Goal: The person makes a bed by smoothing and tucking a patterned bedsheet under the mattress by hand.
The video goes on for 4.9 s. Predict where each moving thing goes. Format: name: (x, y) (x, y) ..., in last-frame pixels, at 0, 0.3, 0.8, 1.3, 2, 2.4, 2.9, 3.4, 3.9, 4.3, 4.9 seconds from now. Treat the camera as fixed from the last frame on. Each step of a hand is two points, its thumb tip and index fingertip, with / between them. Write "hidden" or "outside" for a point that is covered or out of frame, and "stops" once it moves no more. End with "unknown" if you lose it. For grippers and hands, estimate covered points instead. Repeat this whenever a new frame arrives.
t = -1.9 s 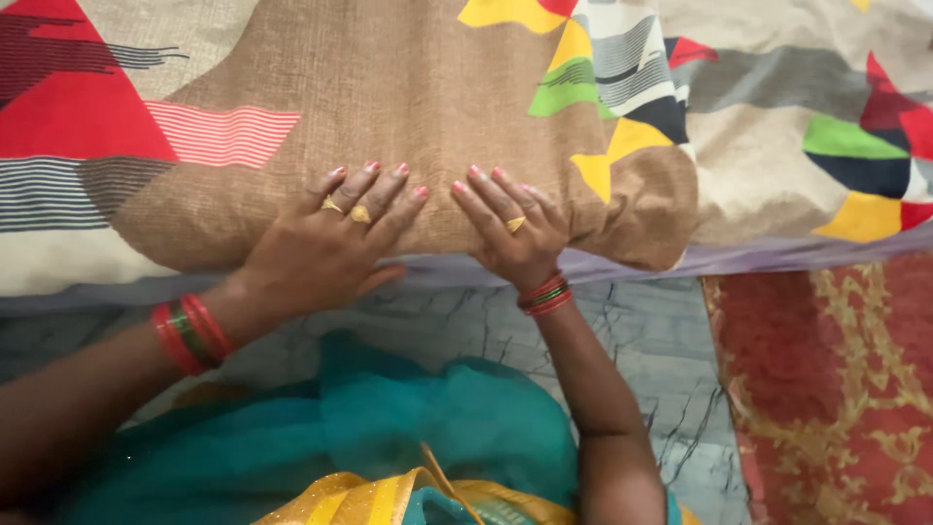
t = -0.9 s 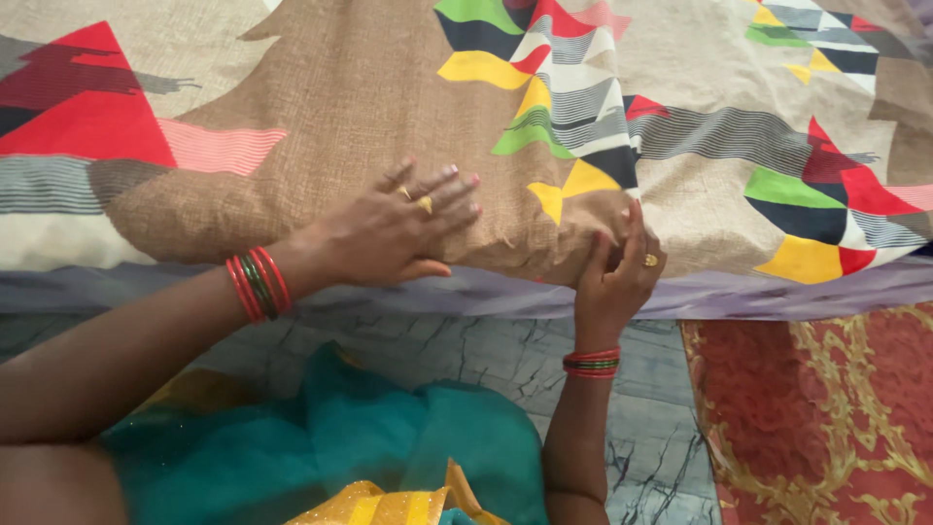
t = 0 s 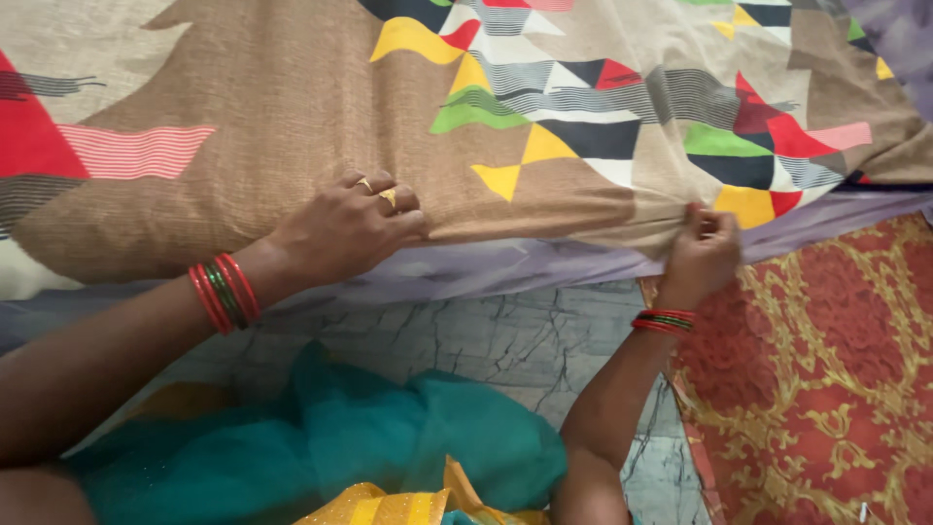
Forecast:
brown bedsheet with colorful geometric pattern: (437, 114) (437, 116) (416, 115) (388, 132) (397, 141) (409, 139) (429, 136) (430, 138) (414, 142) (409, 147) (385, 160)
left hand: (416, 244)/(414, 229) (409, 246)/(407, 231) (444, 251)/(429, 207) (417, 222)/(409, 206) (454, 252)/(452, 242) (450, 251)/(451, 238) (457, 260)/(445, 257) (419, 243)/(410, 238) (416, 273)/(397, 274) (404, 280)/(421, 255) (372, 315)/(429, 265)
right hand: (698, 202)/(706, 223) (629, 226)/(640, 225) (514, 255)/(521, 239) (465, 290)/(476, 253) (491, 259)/(502, 222) (506, 247)/(523, 238) (515, 264)/(525, 250) (517, 259)/(530, 248) (471, 293)/(504, 238) (449, 260)/(439, 242) (452, 286)/(462, 267)

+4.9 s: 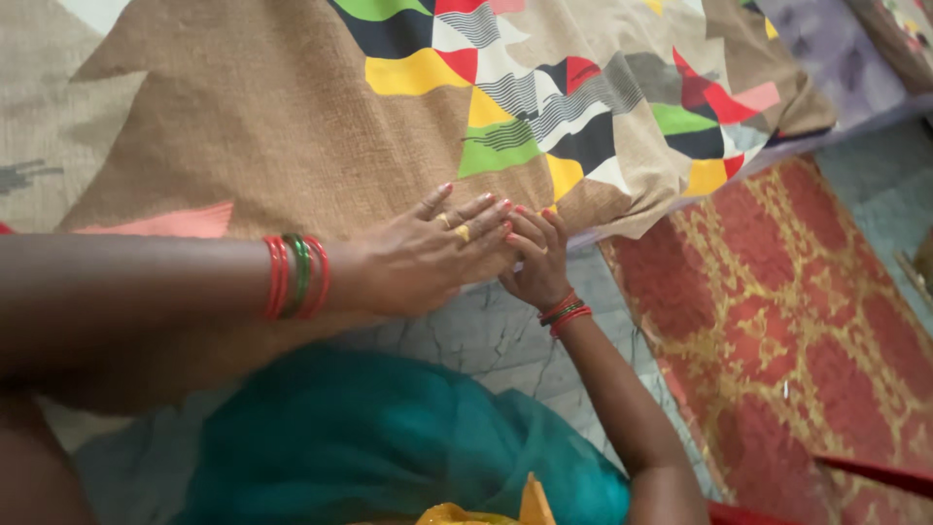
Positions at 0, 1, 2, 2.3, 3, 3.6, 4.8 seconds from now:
brown bedsheet with colorful geometric pattern: (445, 139) (390, 95) (392, 92) (390, 95) (388, 116) (398, 151) (379, 120)
left hand: (455, 286)/(511, 235) (419, 255)/(448, 201) (470, 202)/(472, 196) (484, 222)/(473, 194) (459, 224)/(449, 195) (448, 232)/(447, 184) (428, 231)/(453, 215)
right hand: (495, 256)/(511, 237) (539, 173)/(544, 169) (568, 163)/(551, 134) (558, 164)/(549, 142) (550, 151)/(554, 131) (525, 159)/(536, 138) (532, 224)/(534, 184)

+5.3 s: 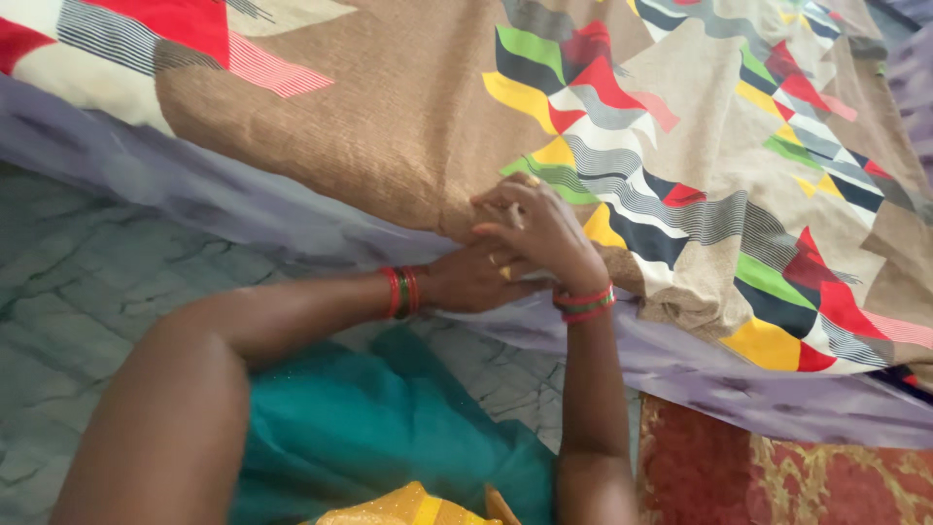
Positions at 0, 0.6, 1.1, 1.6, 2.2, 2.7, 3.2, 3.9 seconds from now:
brown bedsheet with colorful geometric pattern: (518, 157) (560, 166) (556, 166) (551, 165) (544, 162) (545, 164) (544, 158) (535, 156)
left hand: (526, 298)/(553, 285) (470, 247)/(453, 211) (478, 250)/(455, 225) (473, 228)/(491, 192) (467, 233)/(479, 227) (401, 195)/(397, 194) (403, 199)/(395, 200) (370, 194)/(351, 179)
right hand: (487, 215)/(477, 198) (520, 249)/(547, 249) (518, 265)/(543, 260) (526, 247)/(536, 244) (526, 245)/(513, 229) (536, 256)/(518, 257) (500, 257)/(520, 239) (464, 241)/(449, 234)

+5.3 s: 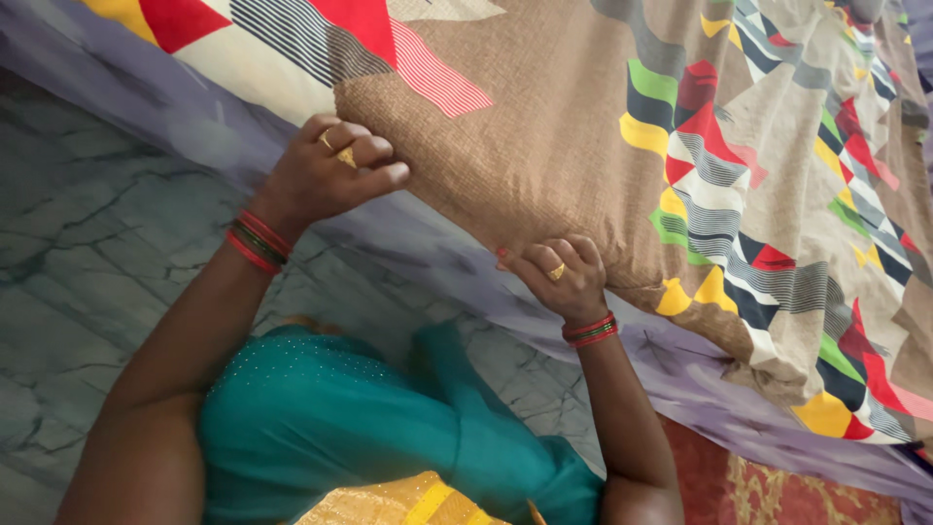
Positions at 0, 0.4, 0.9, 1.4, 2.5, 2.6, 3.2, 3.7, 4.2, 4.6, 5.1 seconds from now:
brown bedsheet with colorful geometric pattern: (641, 190) (650, 192) (648, 192) (648, 189) (611, 161) (610, 158) (614, 167) (621, 170) (632, 191) (626, 197) (632, 200)
left hand: (392, 170)/(400, 173) (386, 186)/(393, 185) (375, 195)/(389, 188) (319, 159)/(326, 154) (275, 109)/(279, 104) (274, 117)/(282, 114) (356, 201)/(349, 181) (380, 178)/(382, 185) (370, 187)/(355, 189) (510, 276)/(505, 263) (507, 269)/(505, 251)
right hand: (502, 264)/(504, 257) (502, 259)/(499, 258) (479, 220)/(446, 188) (460, 238)/(443, 209) (421, 186)/(388, 158) (415, 189)/(388, 162) (430, 208)/(409, 191) (485, 264)/(467, 257) (554, 280)/(546, 284) (545, 277)/(542, 283) (531, 293)/(529, 281)

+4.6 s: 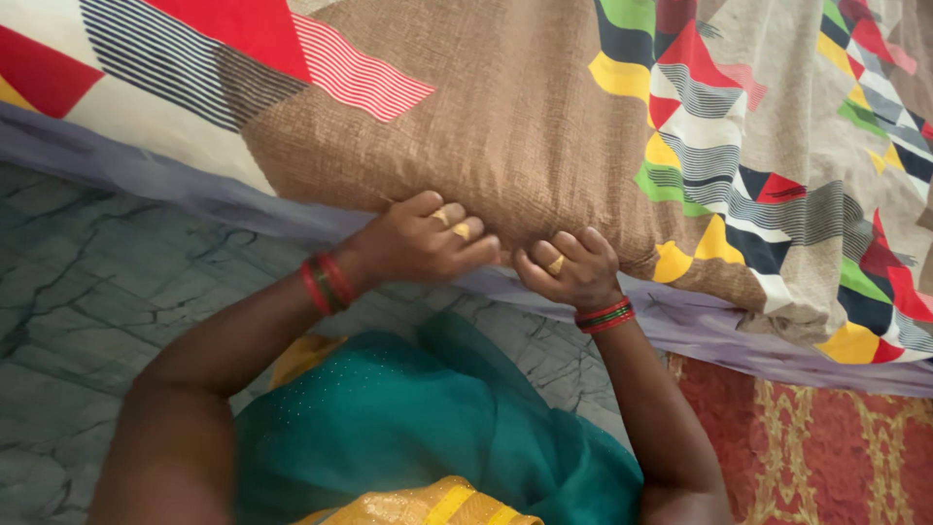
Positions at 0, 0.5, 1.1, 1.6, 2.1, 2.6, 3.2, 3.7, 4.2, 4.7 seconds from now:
left hand: (485, 256)/(478, 243) (481, 249)/(476, 230) (457, 249)/(408, 248) (521, 324)/(511, 288) (567, 259)/(566, 247) (566, 266)/(555, 247) (608, 296)/(630, 261) (620, 280)/(612, 272) (625, 284)/(599, 265) (614, 270)/(595, 255)
right hand: (526, 249)/(523, 257) (512, 268)/(508, 256) (593, 284)/(587, 286) (568, 265)/(552, 268) (593, 284)/(611, 273) (686, 281)/(698, 280) (654, 274)/(665, 277) (681, 295)/(717, 266) (682, 274)/(695, 269) (673, 265)/(675, 272)

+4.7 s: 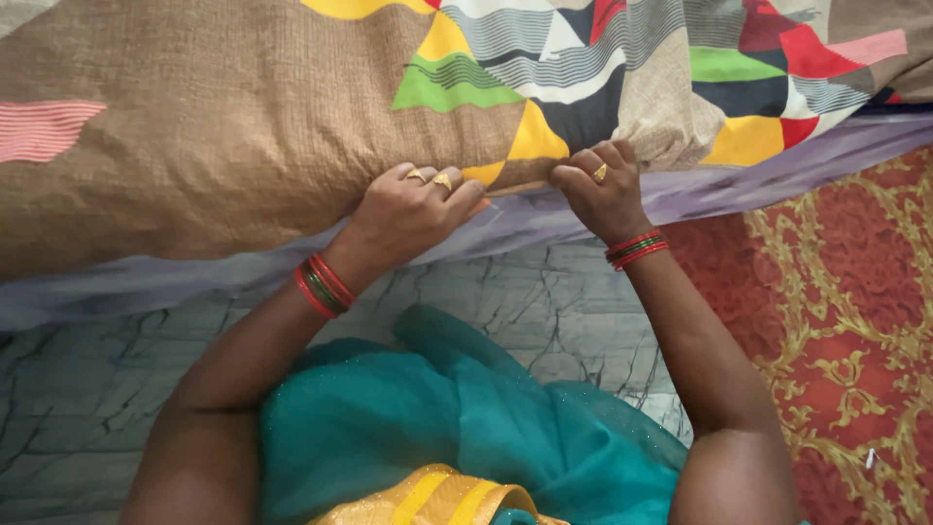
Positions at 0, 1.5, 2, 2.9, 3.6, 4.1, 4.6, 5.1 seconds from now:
brown bedsheet with colorful geometric pattern: (415, 90) (441, 123) (454, 99) (481, 81) (490, 79) (506, 72) (496, 86) (482, 97)
left hand: (483, 205)/(460, 198) (497, 219)/(491, 202) (536, 159)/(531, 152) (564, 170)/(566, 157) (580, 174)/(564, 158) (574, 171)/(561, 154) (561, 190)/(556, 151) (522, 203)/(527, 192)
right hand: (558, 175)/(560, 181) (594, 219)/(599, 192) (583, 196)/(601, 177) (608, 193)/(623, 153) (707, 162)/(714, 158) (729, 187)/(741, 150) (670, 179)/(668, 180) (633, 182)/(639, 168)

